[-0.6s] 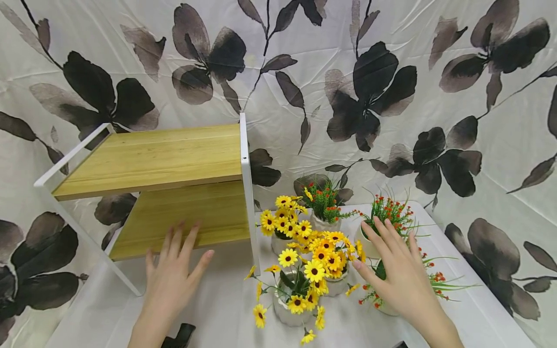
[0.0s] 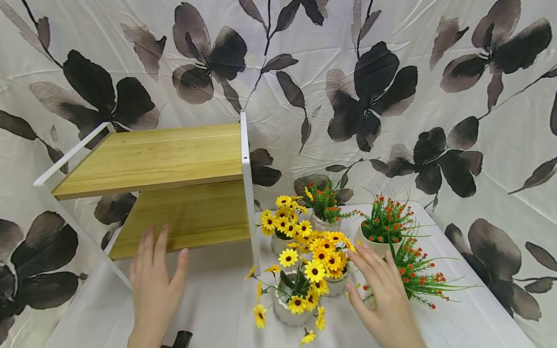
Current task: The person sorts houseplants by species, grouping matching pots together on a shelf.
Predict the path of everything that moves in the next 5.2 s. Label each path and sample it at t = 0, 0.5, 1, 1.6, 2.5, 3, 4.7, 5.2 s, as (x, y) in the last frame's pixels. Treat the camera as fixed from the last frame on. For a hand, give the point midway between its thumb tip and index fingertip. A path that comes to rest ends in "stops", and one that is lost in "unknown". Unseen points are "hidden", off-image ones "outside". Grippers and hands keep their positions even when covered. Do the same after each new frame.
left hand: (172, 236) (134, 241) (107, 252) (97, 254) stops
right hand: (338, 264) (333, 299) (326, 300) (314, 308) (298, 298) (290, 295) unknown

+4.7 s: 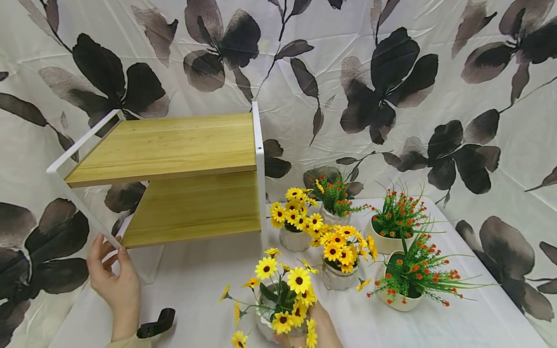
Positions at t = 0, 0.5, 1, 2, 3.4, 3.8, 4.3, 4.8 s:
white ribbed pot of yellow sunflowers with long stems: hidden hidden hidden (161, 147) (110, 101) (101, 105) stops

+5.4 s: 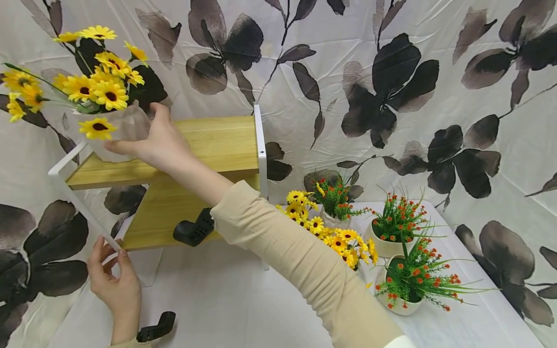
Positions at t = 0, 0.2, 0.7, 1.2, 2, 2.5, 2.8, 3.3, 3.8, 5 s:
white twine-tied pot of orange-yellow sunflowers: (347, 249) (347, 249) (347, 249) (347, 249) (347, 249) (347, 249) (347, 249) (347, 249) (347, 249) (345, 262)
right hand: (126, 121) (135, 125) (154, 142) (190, 180) (260, 233) (293, 257) (306, 272) (322, 293) (345, 291) (335, 265)

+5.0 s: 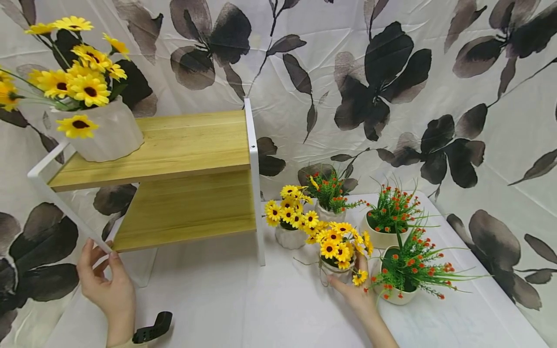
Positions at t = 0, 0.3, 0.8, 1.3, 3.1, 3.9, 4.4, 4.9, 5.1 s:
white twine-tied pot of orange-yellow sunflowers: (337, 255) (337, 254) (337, 255) (338, 258) (322, 254) (306, 195) (256, 147) (214, 106) (197, 96)
right hand: (331, 258) (330, 258) (330, 257) (333, 260) (315, 258) (304, 203) (262, 157) (218, 126) (203, 115)

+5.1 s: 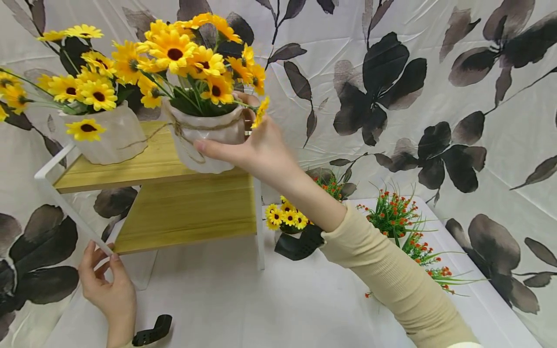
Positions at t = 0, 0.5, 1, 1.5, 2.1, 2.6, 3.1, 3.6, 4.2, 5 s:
white twine-tied pot of orange-yellow sunflowers: (203, 102) (176, 91) (166, 91) stops
left hand: (99, 247) (99, 247) (100, 243) (99, 242) (102, 234) stops
right hand: (207, 120) (165, 109) (160, 103) (170, 101) (170, 100) (166, 103) (176, 108) (182, 120) (195, 151) (261, 193)

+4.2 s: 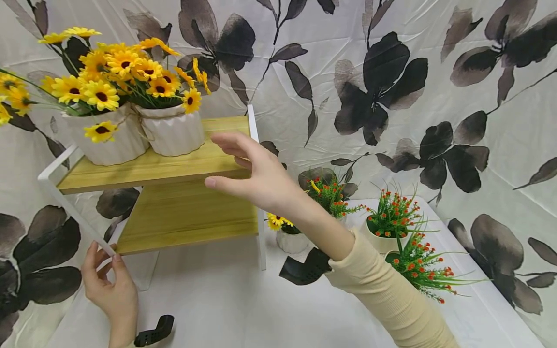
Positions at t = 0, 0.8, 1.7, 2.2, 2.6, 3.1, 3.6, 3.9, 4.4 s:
right hand: (204, 158) (271, 197) (309, 241) (307, 245) (301, 236) (292, 230) stops

